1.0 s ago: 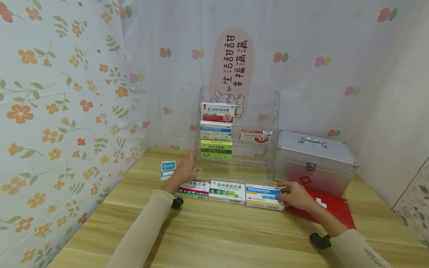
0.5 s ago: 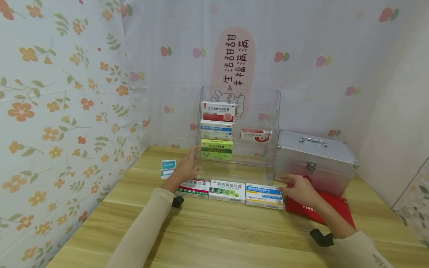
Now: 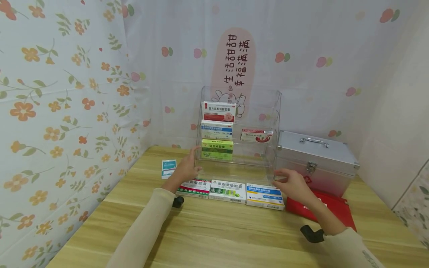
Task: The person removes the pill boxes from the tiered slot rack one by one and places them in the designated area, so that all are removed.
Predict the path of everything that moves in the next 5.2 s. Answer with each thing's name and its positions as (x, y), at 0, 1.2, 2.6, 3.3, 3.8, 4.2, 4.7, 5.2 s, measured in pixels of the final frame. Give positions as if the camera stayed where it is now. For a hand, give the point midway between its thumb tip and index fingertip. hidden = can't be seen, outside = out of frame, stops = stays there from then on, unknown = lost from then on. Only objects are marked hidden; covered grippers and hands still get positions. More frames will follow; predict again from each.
right hand: (275, 178) (257, 166) (238, 153) (233, 152) (231, 153) (230, 153) (230, 153) (233, 150)

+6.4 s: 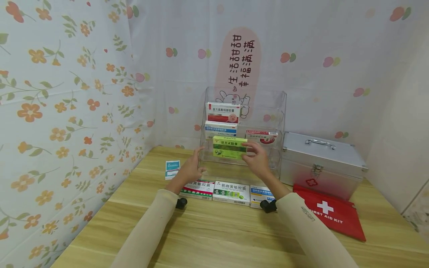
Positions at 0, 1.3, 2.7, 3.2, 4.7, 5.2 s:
lime green pill box: (229, 147) (228, 162) (226, 186) (227, 196) (217, 211) (213, 210)
right hand: (244, 150) (245, 165) (242, 186) (244, 194) (235, 210) (232, 212)

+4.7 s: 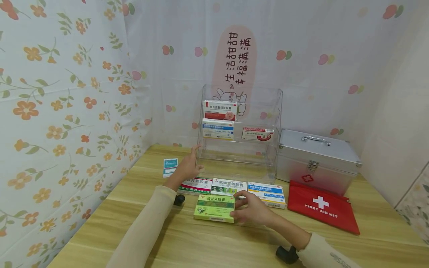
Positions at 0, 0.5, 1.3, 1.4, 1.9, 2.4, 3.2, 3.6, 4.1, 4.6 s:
lime green pill box: (214, 208) (211, 207) (202, 207) (200, 206) (198, 205) (194, 204) (190, 205) stops
right hand: (233, 206) (229, 208) (221, 209) (220, 208) (218, 214) (215, 215) (219, 205) (229, 184) (241, 173) (254, 158)

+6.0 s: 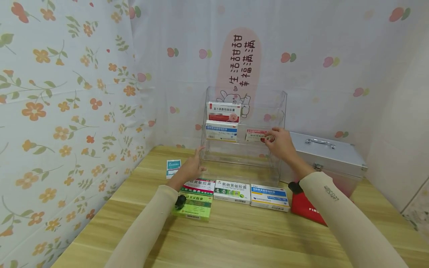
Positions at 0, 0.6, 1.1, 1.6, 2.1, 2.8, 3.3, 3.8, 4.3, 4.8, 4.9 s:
white pill box with red swirl: (261, 136) (261, 136) (262, 133) (261, 129) (263, 128) (260, 136) (254, 145) (249, 156) (248, 167) (248, 175) (248, 177)
right hand: (268, 139) (268, 139) (270, 136) (273, 132) (274, 130) (270, 140) (266, 148) (261, 159) (260, 169) (260, 175) (261, 176)

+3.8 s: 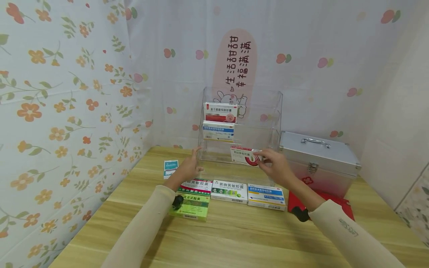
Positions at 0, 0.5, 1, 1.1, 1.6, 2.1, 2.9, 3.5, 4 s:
white pill box with red swirl: (246, 156) (245, 167) (245, 175) (244, 176) (241, 184) (239, 194) (232, 207) (230, 208) (229, 210)
right hand: (258, 159) (257, 169) (257, 175) (257, 176) (255, 184) (253, 191) (249, 204) (248, 206) (249, 209)

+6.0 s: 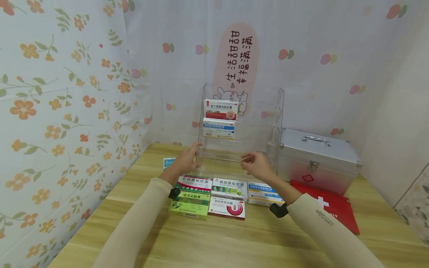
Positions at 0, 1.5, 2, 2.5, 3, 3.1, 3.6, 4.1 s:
white and blue pill box: (219, 128) (218, 129) (218, 128) (218, 128) (221, 123) (222, 122) (225, 123) (229, 127)
right hand: (243, 161) (231, 134) (228, 134) (229, 134) (231, 128) (232, 127) (236, 127) (240, 130)

